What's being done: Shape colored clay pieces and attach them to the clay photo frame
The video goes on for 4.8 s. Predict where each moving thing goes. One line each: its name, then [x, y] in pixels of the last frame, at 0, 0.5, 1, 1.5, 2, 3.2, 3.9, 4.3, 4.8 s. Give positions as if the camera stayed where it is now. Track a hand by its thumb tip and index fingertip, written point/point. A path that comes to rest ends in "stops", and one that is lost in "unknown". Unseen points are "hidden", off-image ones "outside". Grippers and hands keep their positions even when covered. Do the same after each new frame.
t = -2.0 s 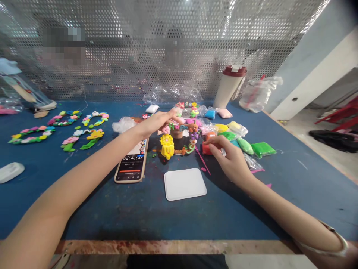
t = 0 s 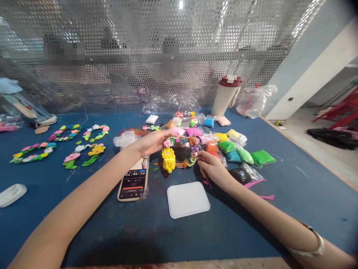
right hand: [196, 162]/[192, 158] [195, 160]/[193, 161] [194, 159]/[194, 160] [194, 160]/[191, 159] [202, 159]/[196, 155] [204, 168]/[197, 169] stops

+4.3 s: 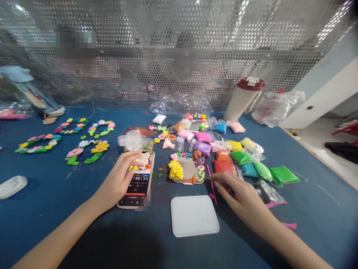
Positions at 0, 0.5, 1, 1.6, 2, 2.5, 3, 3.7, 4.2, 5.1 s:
left hand: [134, 167]/[144, 165] [131, 167]/[139, 158] [131, 165]/[139, 158] [129, 165]/[137, 159] [125, 164]/[132, 158] [128, 165]/[137, 163] [124, 163]/[133, 165] [129, 166]/[137, 165] [127, 185]/[125, 194] [128, 165]/[132, 164]
right hand: [217, 183]/[210, 181] [217, 183]/[208, 181] [215, 182]/[207, 181] [215, 182]/[208, 181] [215, 183]/[209, 182] [228, 170]/[224, 169] [227, 172]/[221, 171] [228, 171]/[223, 171] [223, 172]/[221, 163] [222, 173]/[222, 163]

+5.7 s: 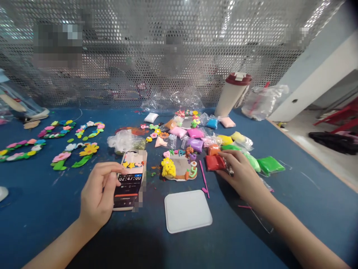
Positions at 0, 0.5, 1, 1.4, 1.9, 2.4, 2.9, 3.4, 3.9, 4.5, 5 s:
bag of red clay: [216, 163] [220, 165] [224, 166] [252, 159] [221, 190] [224, 190] stops
bag of yellow clay: [225, 140] [225, 140] [225, 140] [225, 140] [225, 140] [225, 137] [225, 184] [202, 212] [197, 215] [209, 193] [231, 141]
left hand: [114, 173]/[122, 170] [188, 255]/[195, 256] [186, 243]/[187, 255] [173, 230]/[178, 238] [183, 238]/[181, 247] [181, 234]/[184, 242] [168, 216]/[175, 209] [185, 209]/[184, 219] [185, 215]/[187, 213] [182, 216]/[187, 200] [130, 176]/[136, 165]
right hand: [218, 167]/[216, 154] [218, 168]/[217, 158] [220, 168]/[225, 158] [245, 161]/[250, 146] [222, 183]/[225, 171] [220, 134]/[220, 129] [229, 190]/[213, 187] [192, 225]/[192, 215] [188, 228]/[189, 215] [211, 198]/[211, 194] [232, 140]/[234, 131]

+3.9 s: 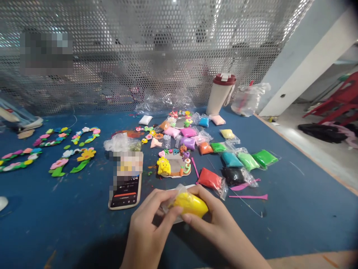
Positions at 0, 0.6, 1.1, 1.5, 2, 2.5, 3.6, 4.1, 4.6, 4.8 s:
bag of red clay: [211, 181] [211, 181] [211, 181] [211, 181] [210, 180] [179, 206] [189, 211] [183, 208] [183, 205] [186, 222]
bag of yellow clay: [189, 205] [200, 185] [220, 138] stops
left hand: [177, 205]/[179, 203] [174, 206]/[178, 192] [126, 175]/[132, 165] [124, 166]/[128, 158] [121, 165]/[125, 158] [178, 200]/[180, 199] [196, 227]/[187, 230] [184, 222]/[193, 230] [195, 240]/[187, 212] [190, 223]/[193, 207]
right hand: [179, 215]/[181, 205] [200, 189]/[200, 185] [220, 136]/[221, 128] [224, 147]/[217, 145] [212, 185]/[209, 174] [195, 215]/[193, 189] [189, 215]/[194, 231] [188, 216]/[195, 236] [201, 213]/[204, 234] [199, 211]/[209, 233]

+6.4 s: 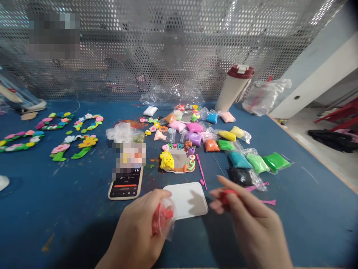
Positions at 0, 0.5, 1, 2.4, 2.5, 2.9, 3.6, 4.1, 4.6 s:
bag of red clay: [162, 218] [170, 213] [167, 208] [185, 244] [183, 245] [169, 219] [174, 222] [179, 224] [179, 224]
small piece of red clay: [227, 197] [207, 199] [185, 197] [188, 195] [188, 195] [184, 199] [196, 203] [190, 206] [194, 209]
left hand: [164, 209]/[170, 199] [167, 206]/[174, 201] [167, 199]/[171, 195] [187, 248]/[190, 201] [181, 245]/[189, 219] [180, 221]/[177, 212] [193, 206]/[192, 196] [183, 199]/[187, 217] [194, 210]/[201, 218]
right hand: [229, 190]/[220, 179] [208, 187]/[202, 198] [189, 196]/[185, 202] unknown

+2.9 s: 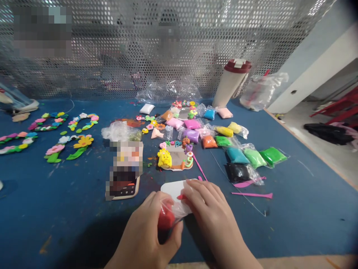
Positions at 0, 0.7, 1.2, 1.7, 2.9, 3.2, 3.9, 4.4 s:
bag of red clay: [167, 217] [171, 220] [176, 222] stops
small piece of red clay: [181, 197] [193, 200] [187, 203] [191, 206] [207, 193] [202, 192] [204, 194] [199, 191]
small piece of red clay: hidden hidden hidden hidden [173, 199] [172, 188] [172, 204] [175, 201]
left hand: [178, 218]/[175, 210] [190, 204]/[190, 193] [180, 197]/[184, 215] [191, 207]/[198, 214] [169, 199]/[175, 205] [173, 195]/[180, 177] [183, 199]/[178, 214] [179, 199]/[182, 203]
right hand: [186, 199]/[180, 195] [194, 198]/[191, 207] [194, 198]/[189, 205] [192, 204]/[186, 205] [201, 193]/[198, 192] [200, 192]/[199, 184] [204, 191]/[206, 203] [199, 193]/[195, 195]

